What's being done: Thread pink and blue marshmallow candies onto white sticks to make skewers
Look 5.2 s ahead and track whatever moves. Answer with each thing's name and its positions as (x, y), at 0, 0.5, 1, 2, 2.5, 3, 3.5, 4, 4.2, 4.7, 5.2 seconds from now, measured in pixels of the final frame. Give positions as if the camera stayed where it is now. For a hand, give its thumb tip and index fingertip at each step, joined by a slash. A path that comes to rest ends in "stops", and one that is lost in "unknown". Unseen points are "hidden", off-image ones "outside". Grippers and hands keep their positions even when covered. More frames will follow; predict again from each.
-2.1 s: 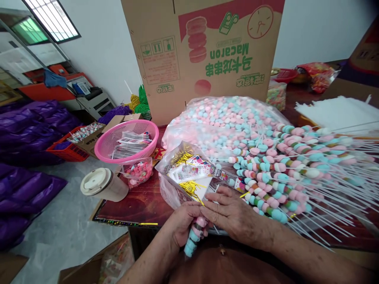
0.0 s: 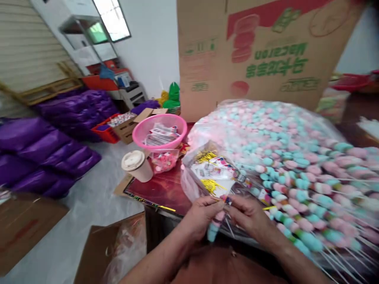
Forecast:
wrapped pink and blue marshmallow skewer: (216, 225) (225, 218) (225, 229) (236, 179) hidden hidden hidden hidden hidden hidden hidden
pink and blue marshmallow skewer: hidden hidden hidden (288, 227) (288, 227) (288, 227) (288, 227) (288, 227) (288, 227) (288, 227) (295, 218)
clear printed candy wrapper: hidden hidden hidden (268, 182) (268, 182) (261, 182) (261, 179) (277, 176) (271, 181) (261, 190) (267, 195)
gold twist tie: (218, 199) (231, 193) hidden hidden hidden hidden hidden hidden hidden hidden hidden
left hand: (225, 203)/(226, 209) (233, 195)/(226, 193) (238, 192)/(234, 198) (228, 197)/(234, 193) (254, 189)/(250, 186) (250, 180)/(245, 179) (245, 174)/(245, 171) (263, 183)/(257, 186) (258, 189)/(249, 187) (240, 191)/(244, 195) (242, 192)/(245, 196)
right hand: (225, 207)/(222, 212) (233, 199)/(236, 210) (241, 203)/(236, 209) (239, 196)/(237, 210) unknown

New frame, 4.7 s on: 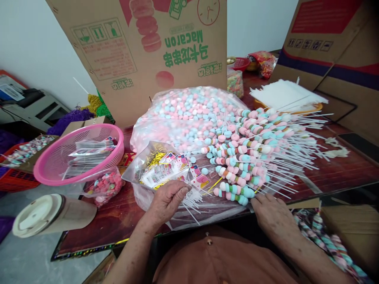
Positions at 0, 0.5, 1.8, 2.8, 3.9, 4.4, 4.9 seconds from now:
pink and blue marshmallow skewer: (232, 196) (231, 189) (186, 176) (178, 212) (172, 245) (157, 234) (145, 225)
clear printed candy wrapper: (195, 185) (198, 190) (185, 178) (174, 214) (158, 255) (159, 214) (125, 234)
left hand: (185, 190)/(191, 191) (184, 193)/(190, 193) (187, 165)/(193, 177) (181, 216)/(187, 211) (189, 223)/(179, 232) (164, 223)/(170, 218) (141, 213)/(147, 210)
right hand: (263, 207)/(256, 209) (268, 201)/(254, 195) (206, 202)/(207, 212) (195, 211)/(191, 193) (185, 215)/(171, 217) (169, 213)/(177, 225) (158, 163)/(157, 162)

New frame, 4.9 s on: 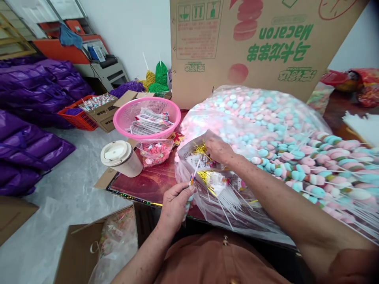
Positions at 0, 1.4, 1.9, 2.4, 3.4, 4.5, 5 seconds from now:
pink and blue marshmallow skewer: (189, 199) (223, 212) (228, 214) (231, 207) (238, 191) (236, 172) outside
clear printed candy wrapper: (189, 199) (223, 212) (228, 214) (231, 207) (238, 191) (236, 172) outside
left hand: (195, 187)/(196, 187) (236, 194)/(234, 199) (232, 181)/(231, 186) (246, 184)/(238, 181) (200, 160)/(244, 199) (243, 178)/(248, 185) (271, 221)/(258, 224)
right hand: (208, 150)/(206, 148) (236, 196)/(235, 200) (231, 184)/(234, 193) (242, 190)/(238, 196) (243, 198)/(250, 213) (238, 203)/(238, 210) outside

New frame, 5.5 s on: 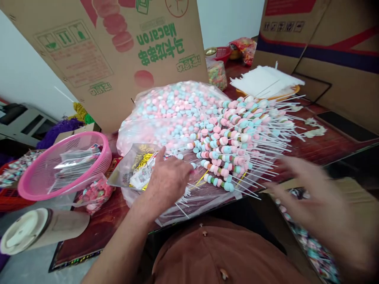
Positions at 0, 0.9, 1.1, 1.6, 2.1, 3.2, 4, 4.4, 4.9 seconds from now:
pink and blue marshmallow skewer: hidden hidden hidden hidden hidden (201, 163) (204, 166) (205, 180) (176, 175)
clear printed candy wrapper: hidden (197, 186) (193, 185) (182, 184) (182, 182) (162, 180) (166, 177) (172, 178) (164, 170)
left hand: (192, 169)/(193, 173) (192, 194)/(190, 195) (189, 194)/(189, 200) (178, 191)/(176, 187) (171, 189)/(174, 198) (149, 189)/(157, 188) (151, 182)/(157, 188) (158, 178)/(161, 182) (151, 149)/(156, 149)
right hand: (272, 191)/(276, 169) (199, 185)/(212, 197) (198, 181)/(205, 191) (189, 185)/(193, 195) (190, 180)/(191, 184) (234, 161)/(226, 157) (243, 170)/(231, 163) (239, 179)/(227, 176) (201, 189)/(206, 203)

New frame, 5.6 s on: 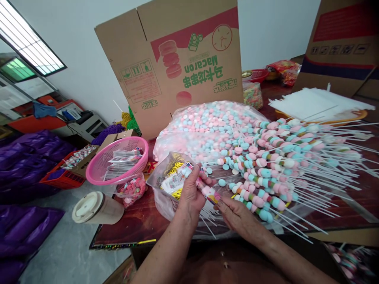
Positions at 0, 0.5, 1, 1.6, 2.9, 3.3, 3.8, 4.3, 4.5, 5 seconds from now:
pink and blue marshmallow skewer: (204, 188) (201, 185) (195, 219) (182, 251) (175, 223) (183, 226) (186, 224) (191, 225) (192, 219) (187, 189)
clear printed candy wrapper: (204, 188) (201, 185) (198, 215) (182, 251) (175, 223) (183, 226) (186, 224) (191, 225) (192, 219) (187, 189)
gold twist tie: hidden hidden hidden hidden (196, 181) (180, 201) (184, 199) hidden hidden hidden
left hand: (195, 164)/(198, 166) (196, 186)/(208, 190) (205, 221)/(208, 230) (197, 224)/(197, 242) (175, 204)/(178, 204) (185, 203)/(189, 201) (185, 202)/(190, 207) (191, 197)/(190, 198) (196, 199)/(195, 201) (192, 187)/(183, 176)
right hand: (220, 202)/(221, 215) (225, 202)/(231, 218) (215, 204)/(220, 214) (195, 224)/(189, 220) (204, 176)/(202, 177) (184, 204)/(184, 207) (187, 203)/(187, 197) (194, 201)/(198, 210) (198, 204)/(203, 210) (200, 199)/(204, 209)

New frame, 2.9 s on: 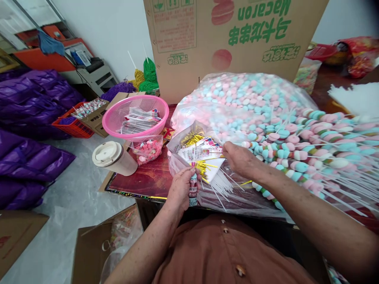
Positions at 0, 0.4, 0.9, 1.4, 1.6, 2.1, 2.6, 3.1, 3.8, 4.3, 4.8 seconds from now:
pink and blue marshmallow skewer: (193, 188) (203, 192) (209, 190) (216, 193) (218, 188) (220, 158) (211, 164) (221, 211) hidden hidden hidden
clear printed candy wrapper: (193, 188) (203, 192) (209, 190) (216, 193) (218, 188) (220, 158) (211, 164) (221, 211) hidden hidden hidden
clear printed candy wrapper: hidden hidden hidden hidden hidden hidden hidden (218, 149) (218, 149) (215, 145) (258, 184)
gold twist tie: (217, 155) (204, 169) (211, 167) hidden hidden hidden hidden hidden hidden hidden hidden
left hand: (196, 171)/(198, 171) (209, 172)/(212, 171) (213, 170)/(214, 177) (224, 167)/(216, 168) (228, 170)/(222, 172) (227, 156)/(211, 145) (187, 143)/(223, 148) (236, 187)/(233, 193) (253, 182)/(254, 173) (212, 146)/(206, 148) (241, 190)/(237, 190)
right hand: (228, 152)/(225, 152) (209, 172)/(208, 175) (214, 172)/(212, 167) (222, 171)/(225, 181) (226, 176)/(230, 182) (239, 171)/(238, 181) (233, 182)/(240, 186) (238, 187)/(240, 198) unknown

